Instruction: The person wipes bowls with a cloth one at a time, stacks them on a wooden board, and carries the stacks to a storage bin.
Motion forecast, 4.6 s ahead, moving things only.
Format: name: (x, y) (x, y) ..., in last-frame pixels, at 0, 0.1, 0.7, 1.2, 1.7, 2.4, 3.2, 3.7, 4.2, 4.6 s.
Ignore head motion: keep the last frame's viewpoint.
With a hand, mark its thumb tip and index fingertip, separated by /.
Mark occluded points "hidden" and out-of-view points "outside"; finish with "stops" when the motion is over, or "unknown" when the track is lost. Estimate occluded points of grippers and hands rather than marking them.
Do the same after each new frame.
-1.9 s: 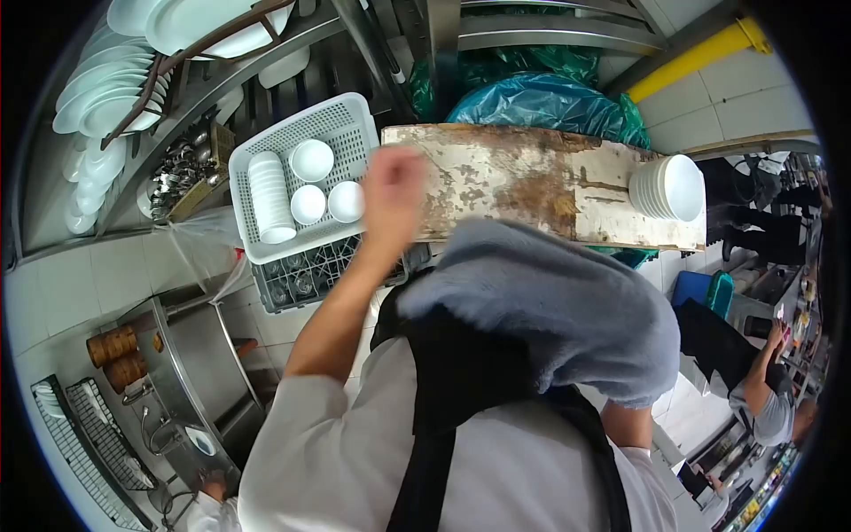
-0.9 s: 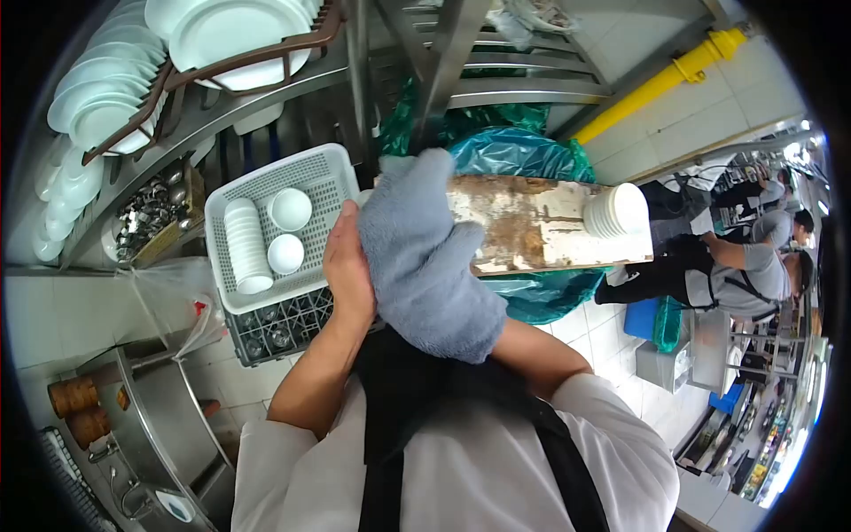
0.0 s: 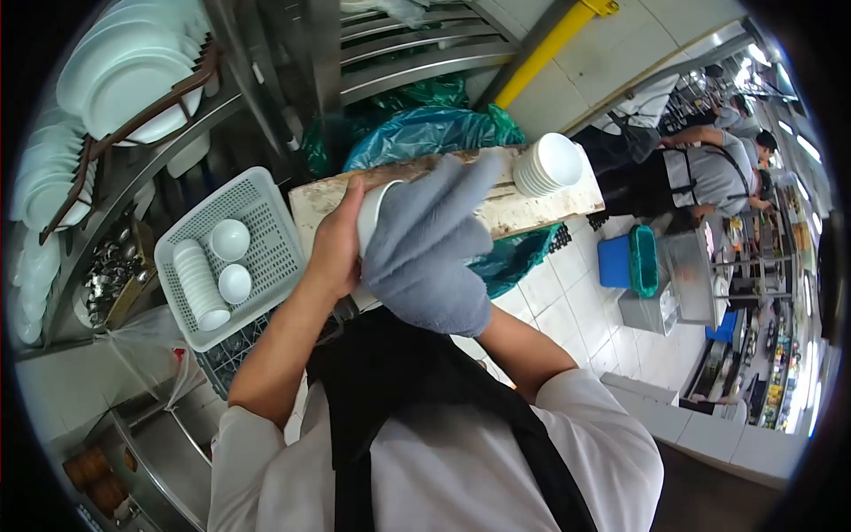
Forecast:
gray cloth: (428, 246) (460, 245) (587, 185) (586, 184) (371, 267) (398, 256) (617, 219) (583, 183) (536, 189) (357, 269)
small white bowl: (378, 217) (394, 217) (549, 154) (557, 156) (557, 156) (557, 156) (557, 156) hidden hidden hidden
small white bowl: (234, 282) (234, 282) (234, 282) (232, 280) (244, 271) (342, 226) (584, 156) (554, 155) (566, 154) (566, 154)
white footed bowl: (229, 239) (229, 239) (229, 239) (229, 239) (229, 239) (229, 239) (229, 239) (229, 239) (228, 241) (237, 258)
left hand: (354, 176)/(391, 183) (376, 170)/(421, 187) (344, 222)/(366, 225) (249, 287)/(242, 286) (218, 268)/(228, 259) (275, 215)/(305, 199) (408, 215)/(433, 231) (299, 249)/(304, 251) (238, 255)/(238, 256) (221, 252)/(227, 249)
right hand: (431, 247)/(415, 222) (461, 250)/(450, 226) (584, 164)/(583, 156) (554, 174)/(590, 129) (343, 311)/(338, 247) (347, 290)/(346, 184) (606, 183)/(614, 170) (568, 161)/(568, 144) (493, 209)/(479, 162) (325, 275)/(309, 261)

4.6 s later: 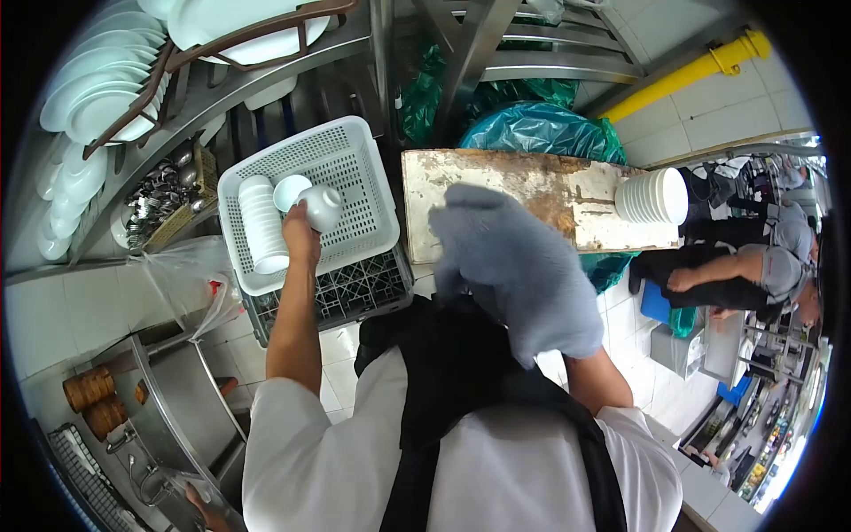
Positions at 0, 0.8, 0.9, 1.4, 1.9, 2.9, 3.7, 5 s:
gray cloth: (519, 270) (511, 239) (531, 227) (557, 269) (527, 219) (579, 278) (539, 263) (505, 200)
white footed bowl: (319, 207) (455, 212) (478, 217) (536, 212) (491, 170) (500, 179) (500, 179) hidden
white footed bowl: hidden (342, 237) (342, 237) (342, 237) (345, 231) (351, 216) (458, 242) (478, 182)
left hand: (303, 197)/(308, 195) (406, 183)/(433, 188) (431, 181)/(455, 184) (516, 205)/(518, 182) (359, 196)/(351, 195) (304, 200)/(327, 185) (417, 206)/(450, 216) (309, 201)/(307, 195)
right hand: (480, 266)/(467, 248) (484, 225)/(501, 187) (483, 240)/(509, 184) (535, 250)/(552, 209) (506, 201)/(504, 167) (548, 231)/(544, 199) (473, 276)/(491, 197) (488, 172)/(494, 155)

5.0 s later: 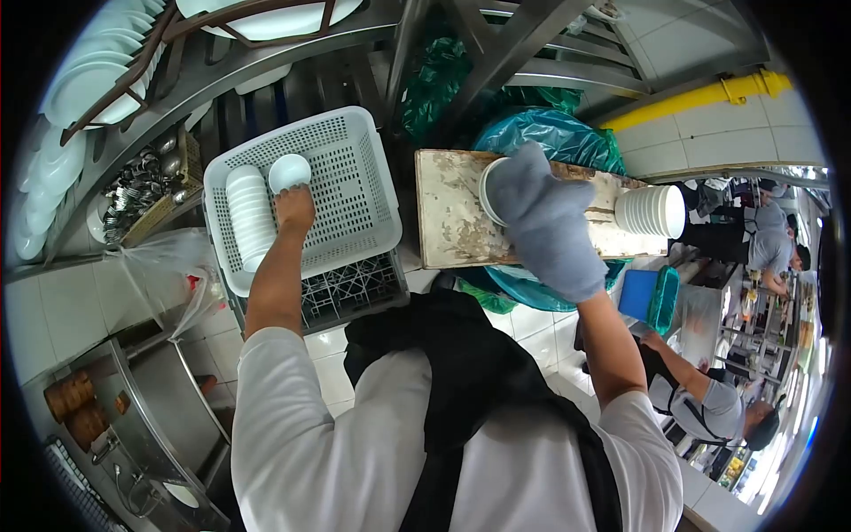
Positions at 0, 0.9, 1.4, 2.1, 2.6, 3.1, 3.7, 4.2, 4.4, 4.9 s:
gray cloth: (545, 219) (480, 272) (513, 281) (530, 278) (564, 230) (590, 221) (648, 283) (574, 285) (591, 292) (590, 308)
white footed bowl: (290, 174) (348, 210) (428, 262) (443, 244) (528, 173) (515, 190) stops
shallow white bowl: hidden hidden hidden (268, 265) (268, 265) (260, 259) (280, 264) (514, 275) (520, 249) (531, 263)
left hand: (304, 194)/(301, 188) (390, 255)/(392, 226) (384, 244)/(419, 227) (443, 203)/(477, 209) (265, 256)/(257, 262) (254, 245)/(254, 243) (242, 264)/(252, 243) (477, 281)/(494, 256) (480, 237)/(472, 185) (510, 233)/(535, 244)
right hand: (531, 191)/(537, 174) (439, 292)/(438, 219) (456, 297)/(461, 207) (510, 266)/(520, 225) (544, 209)/(554, 174) (582, 213)/(595, 185) (622, 253)/(641, 218) (531, 267)/(549, 203) (542, 281)/(581, 221) (557, 298)/(580, 257)

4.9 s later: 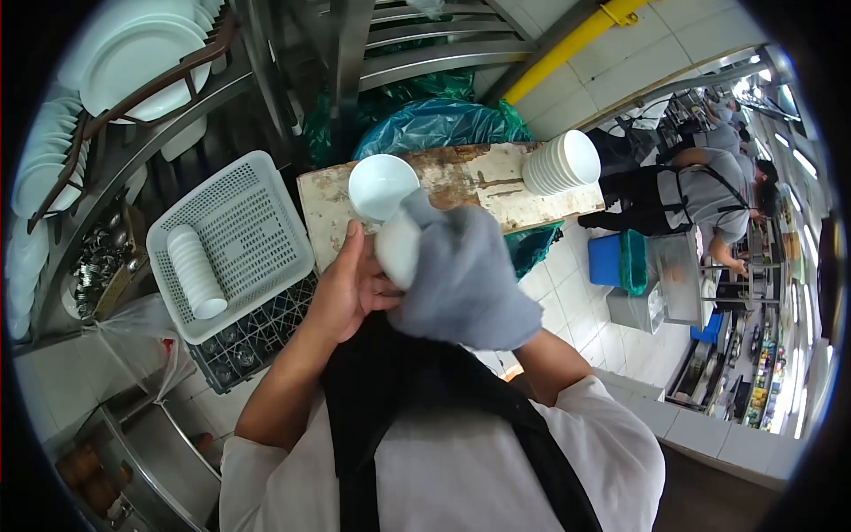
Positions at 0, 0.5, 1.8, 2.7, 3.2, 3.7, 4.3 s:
gray cloth: (463, 277) (460, 213) (278, 342) (446, 273) (467, 207) (542, 194) (364, 278)
shallow white bowl: (398, 249) (432, 175) (451, 182) (451, 182) hidden hidden hidden
shallow white bowl: (209, 307) (209, 307) (229, 284) (377, 249) (432, 181) (452, 180) (452, 180)
shallow white bowl: hidden hidden (220, 294) (220, 294) (220, 288) (223, 289) (252, 256)
left hand: (353, 224)/(398, 229) (241, 264)/(231, 263) (196, 315)/(217, 294) (343, 232)/(389, 227) (221, 279)/(223, 283) (238, 279)/(233, 283) (195, 267)/(210, 242)
right hand: (422, 275)/(430, 225) (426, 215)/(437, 170) (254, 350)/(234, 303) (404, 289)/(416, 231) (432, 213)/(444, 166) (549, 180)/(577, 155) (317, 288)/(309, 225)

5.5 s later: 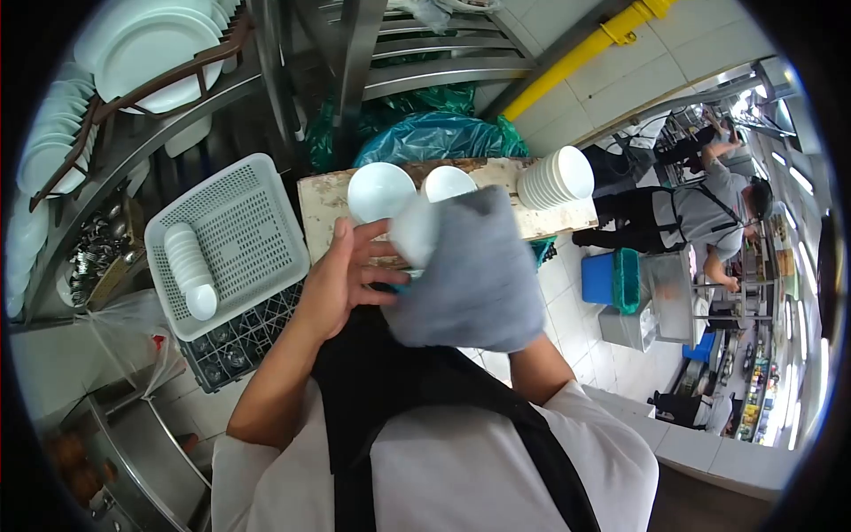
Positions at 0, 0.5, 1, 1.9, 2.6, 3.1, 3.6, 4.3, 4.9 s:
gray cloth: (472, 273) (466, 217) (548, 217) (365, 272) (408, 274) (456, 275) (481, 214) (443, 265) (278, 277)
shallow white bowl: (414, 230) (436, 185) (455, 190) (455, 190) (455, 190) (455, 190) hidden hidden hidden
shallow white bowl: (201, 301) (200, 295) (201, 302) (221, 275) (324, 234) (384, 241) (440, 188) (455, 189) (455, 189)
shallow white bowl: hidden hidden hidden (194, 301) (194, 301) (194, 301) (198, 295) (204, 295) (226, 280)
left hand: (345, 220)/(379, 218) (197, 286)/(200, 285) (216, 278)/(212, 281) (184, 274)/(198, 249) (245, 234)/(273, 196) (342, 225)/(392, 230) (213, 284)/(215, 284) (200, 289)/(198, 294) (184, 275)/(205, 247)
right hand: (449, 247)/(454, 200) (454, 187)/(462, 150) (588, 201)/(602, 185) (316, 269)/(314, 226) (339, 266)/(358, 181) (440, 272)/(435, 245) (469, 205)/(468, 182) (395, 240)/(376, 206) (278, 295)/(247, 262)

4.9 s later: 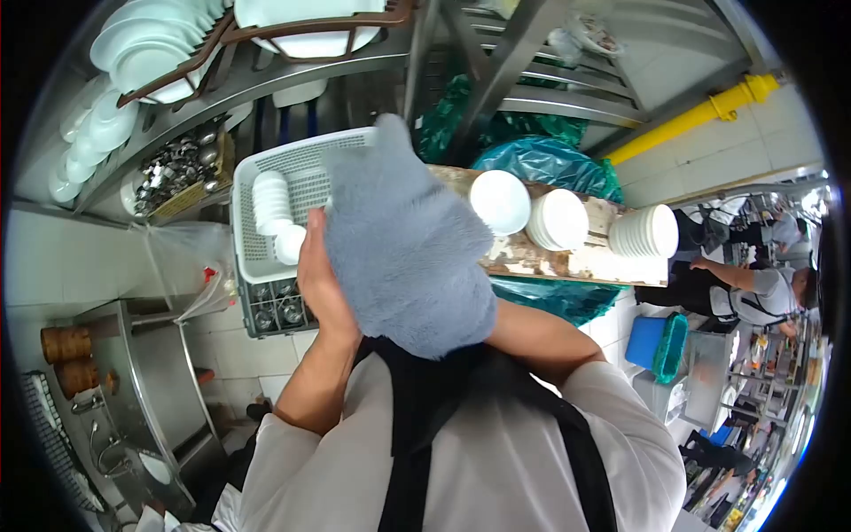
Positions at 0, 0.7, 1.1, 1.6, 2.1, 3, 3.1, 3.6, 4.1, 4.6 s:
gray cloth: (406, 246) (516, 262) (555, 290) (589, 248) (656, 291) (458, 222) (473, 261) (502, 278) (614, 268) (618, 265)
shallow white bowl: (321, 235) (448, 212) (508, 234) (554, 211) (568, 218) (568, 218) (568, 218) (568, 218) (568, 218) hidden
shallow white bowl: (290, 245) (290, 245) (290, 245) (298, 239) (291, 240) (419, 260) (423, 249) (470, 226) (601, 205) (570, 214)
left hand: (309, 213)/(334, 194) (466, 239)/(461, 186) (462, 206)/(491, 226) (305, 235)/(295, 232) (311, 248)/(301, 246) (391, 256)/(409, 245) (374, 238)/(410, 227) (445, 193)/(476, 175) (387, 203)/(398, 208) (282, 217)/(282, 223)
right hand: (396, 262)/(382, 222) (466, 259)/(481, 210) (544, 276)/(556, 241) (579, 239)/(584, 212) (620, 262)/(642, 224) (405, 250)/(416, 191) (413, 254)/(423, 182) (467, 273)/(478, 226) (587, 263)/(602, 228) (640, 252)/(660, 215)

